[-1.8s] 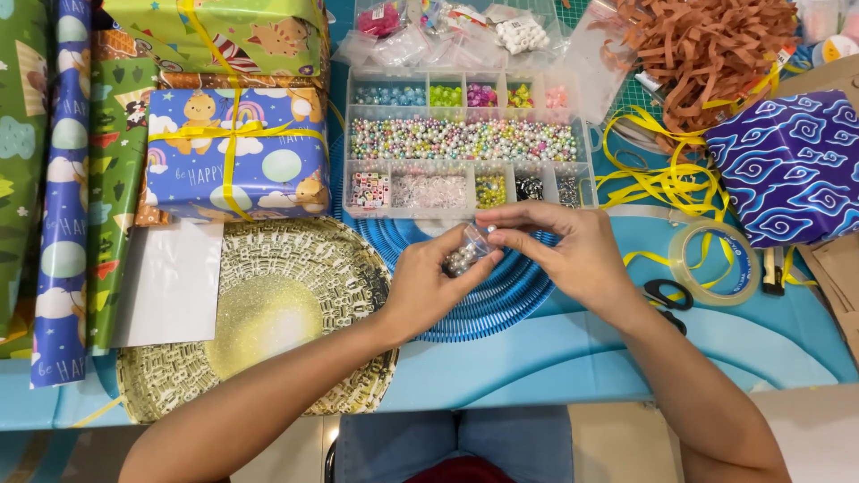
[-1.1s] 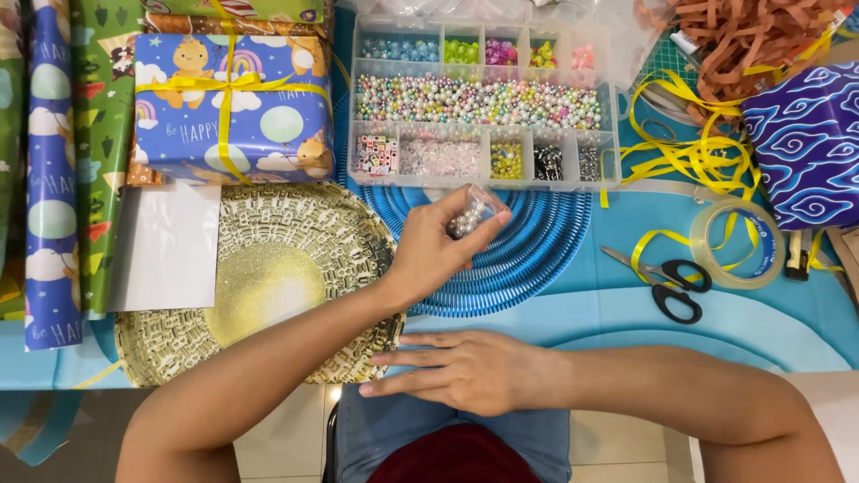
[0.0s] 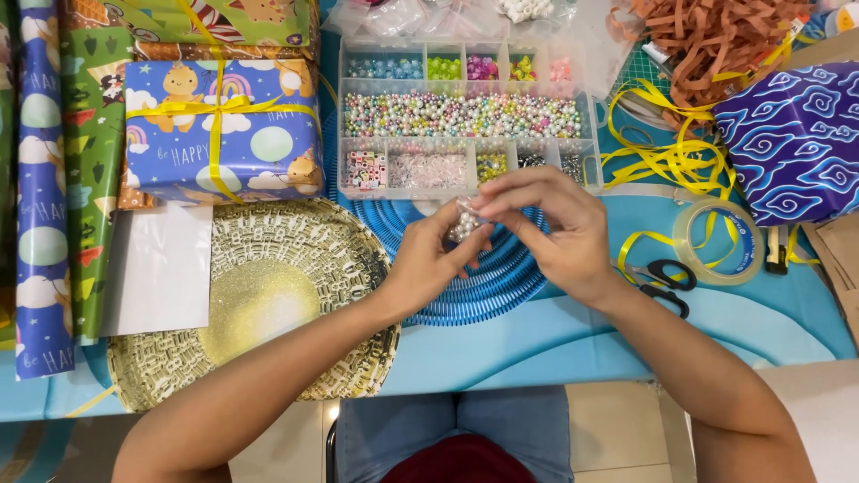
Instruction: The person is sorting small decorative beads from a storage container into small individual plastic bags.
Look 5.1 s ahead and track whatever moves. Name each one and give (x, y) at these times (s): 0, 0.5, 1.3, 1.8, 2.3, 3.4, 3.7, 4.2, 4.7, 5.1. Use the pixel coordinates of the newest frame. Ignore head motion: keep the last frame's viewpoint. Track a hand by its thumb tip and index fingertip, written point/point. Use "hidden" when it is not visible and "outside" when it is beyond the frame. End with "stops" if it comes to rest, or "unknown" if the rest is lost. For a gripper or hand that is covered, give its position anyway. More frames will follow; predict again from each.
left hand: (490, 229)/(488, 225) (478, 223)/(484, 208) (480, 229)/(488, 215) (483, 232)/(480, 224) (489, 229)/(488, 226) (489, 219)/(485, 227) (474, 219)/(482, 230) (468, 213)/(479, 235) (459, 212)/(477, 241) (466, 211)/(483, 235)
right hand: (485, 213)/(483, 208) (492, 191)/(489, 178) (523, 274)/(522, 251) (483, 212)/(490, 195) (498, 207)/(491, 194) (496, 209)/(488, 192) (488, 214)/(483, 195) (486, 216)/(481, 199) (486, 220)/(482, 201) (492, 214)/(485, 195)

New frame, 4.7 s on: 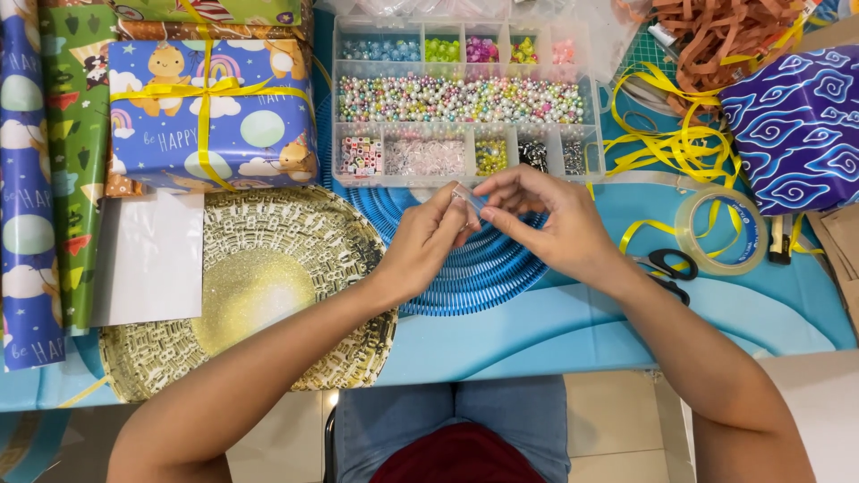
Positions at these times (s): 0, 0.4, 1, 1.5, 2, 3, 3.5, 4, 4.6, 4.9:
small clear zip bag of white beads: (466, 201) (473, 209) (477, 210) (440, 181) (430, 172) (461, 196) (485, 207) (484, 202) (485, 209) (471, 209)
left hand: (458, 200)/(475, 231) (465, 200)/(482, 225) (477, 200)/(478, 232) (428, 162)/(457, 177) (416, 153)/(444, 164) (464, 176)/(480, 178) (494, 215)/(492, 198) (504, 225)/(503, 203) (489, 204)/(499, 200) (489, 211)/(487, 200)
right hand: (485, 209)/(481, 190) (491, 203)/(484, 183) (489, 202)/(484, 184) (498, 187)/(491, 177) (455, 218)/(444, 217) (501, 163)/(490, 146) (492, 186)/(495, 175) (502, 186)/(505, 178) (501, 185)/(501, 175) (492, 190)/(492, 178)

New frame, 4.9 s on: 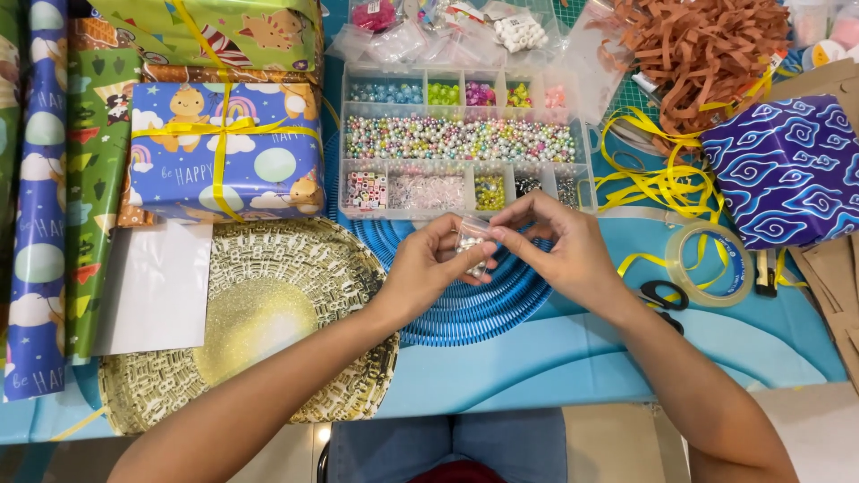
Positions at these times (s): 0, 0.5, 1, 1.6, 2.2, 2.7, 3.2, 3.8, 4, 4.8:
small clear zip bag of white beads: (474, 247) (469, 247) (471, 247) (475, 259) (486, 268) (486, 267) (485, 264) (484, 261) (484, 261) (478, 243)
left hand: (492, 249)/(489, 238) (486, 254)/(482, 250) (485, 252)/(480, 248) (497, 263)/(484, 259) (496, 259)/(493, 264) (498, 264)/(492, 263) (497, 261)/(490, 261) (495, 259)/(489, 261) (496, 259)/(490, 261) (490, 236)/(486, 234)
right hand: (495, 230)/(495, 218) (498, 174)/(489, 170) (432, 141)/(430, 131) (441, 132)/(443, 130) (493, 153)/(490, 136) (464, 139)/(460, 135) (462, 146)/(462, 141) (455, 138)/(453, 132) (428, 140)/(428, 137) (488, 221)/(481, 200)

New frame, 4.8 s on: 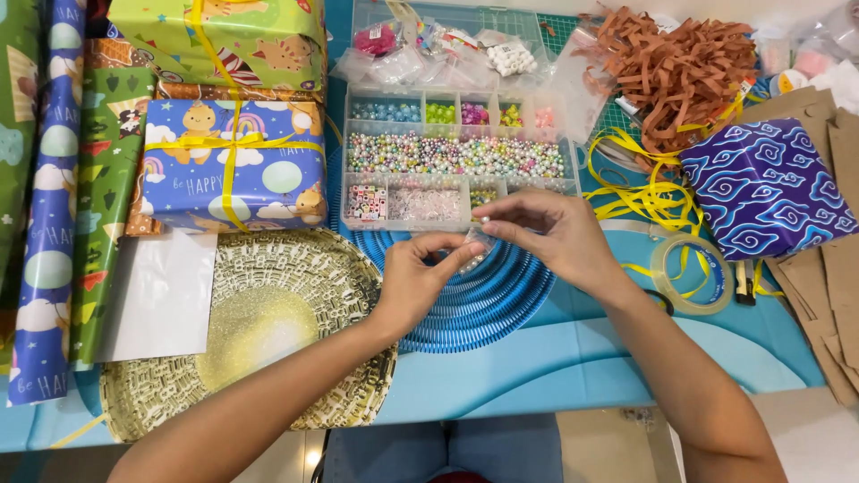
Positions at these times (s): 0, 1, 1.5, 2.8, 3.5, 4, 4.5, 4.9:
left hand: (485, 244)/(481, 243) (486, 255)/(486, 245) (485, 249)/(480, 242) (493, 269)/(489, 237) (495, 281)/(495, 247) (490, 258)/(496, 242) stops
right hand: (483, 230)/(476, 210) (484, 241)/(481, 224) (491, 235)/(477, 223) (492, 240)/(491, 233) (490, 249)/(496, 239) (490, 242)/(490, 235) (413, 152)/(405, 151) (413, 166)/(414, 159)

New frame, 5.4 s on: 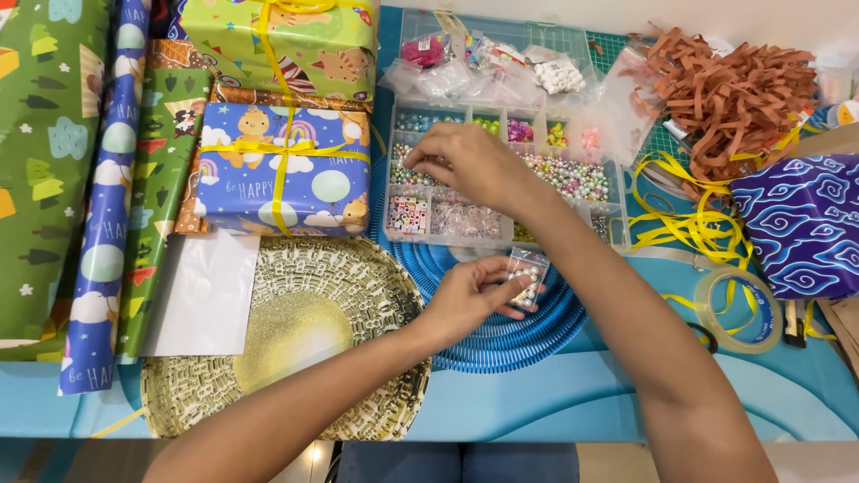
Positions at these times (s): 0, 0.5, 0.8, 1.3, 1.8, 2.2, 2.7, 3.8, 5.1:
small clear zip bag of white beads: (525, 279) (526, 280) (526, 281) (524, 282) (526, 285) (532, 299) (534, 303) (530, 297) (540, 293)
white pearl bead: hidden hidden hidden hidden (509, 200) (548, 259) (546, 271) hidden hidden
left hand: (530, 282)/(536, 271) (530, 284)/(537, 273) (531, 283)/(537, 272) (528, 283)/(535, 269) (533, 282)/(536, 272) (546, 293)/(543, 288) (542, 293)/(538, 289) (536, 290)/(534, 275) (538, 300)/(541, 271)
right hand: (420, 168)/(415, 168) (450, 161)/(453, 158) (430, 169)/(431, 168) (435, 173)/(437, 169) (510, 206)/(503, 192) (550, 269)/(548, 247) (549, 281)/(545, 263) (547, 274)/(539, 246) (557, 275)/(561, 271)

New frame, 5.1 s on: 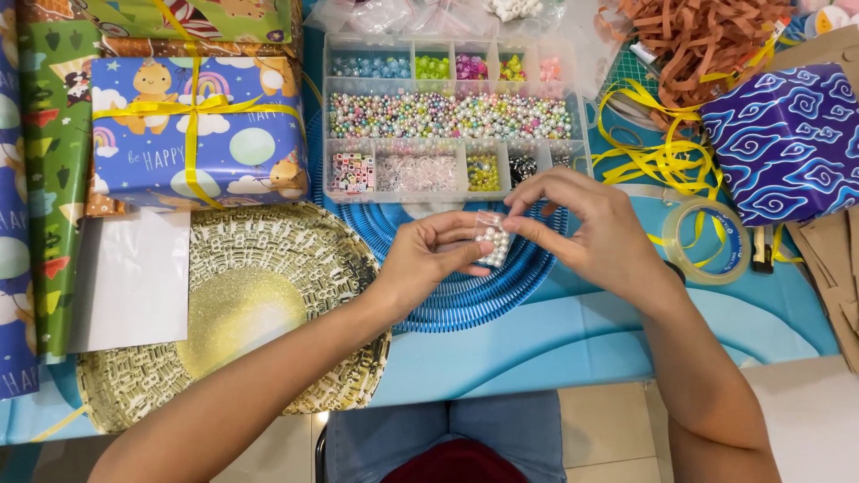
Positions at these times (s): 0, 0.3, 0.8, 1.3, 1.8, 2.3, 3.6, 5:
left hand: (492, 249)/(496, 219) (490, 243)/(491, 212) (487, 233)/(487, 224) (487, 236)/(484, 230) (487, 230)/(485, 225) (498, 254)/(492, 238) (480, 228)/(495, 240) (464, 223)/(472, 221)
right hand: (506, 220)/(510, 215) (507, 225)/(515, 211) (494, 228)/(496, 224) (496, 230)/(497, 229) (498, 231)/(500, 217) (507, 216)/(516, 208) (505, 210)/(500, 190) (391, 18)/(379, 6)

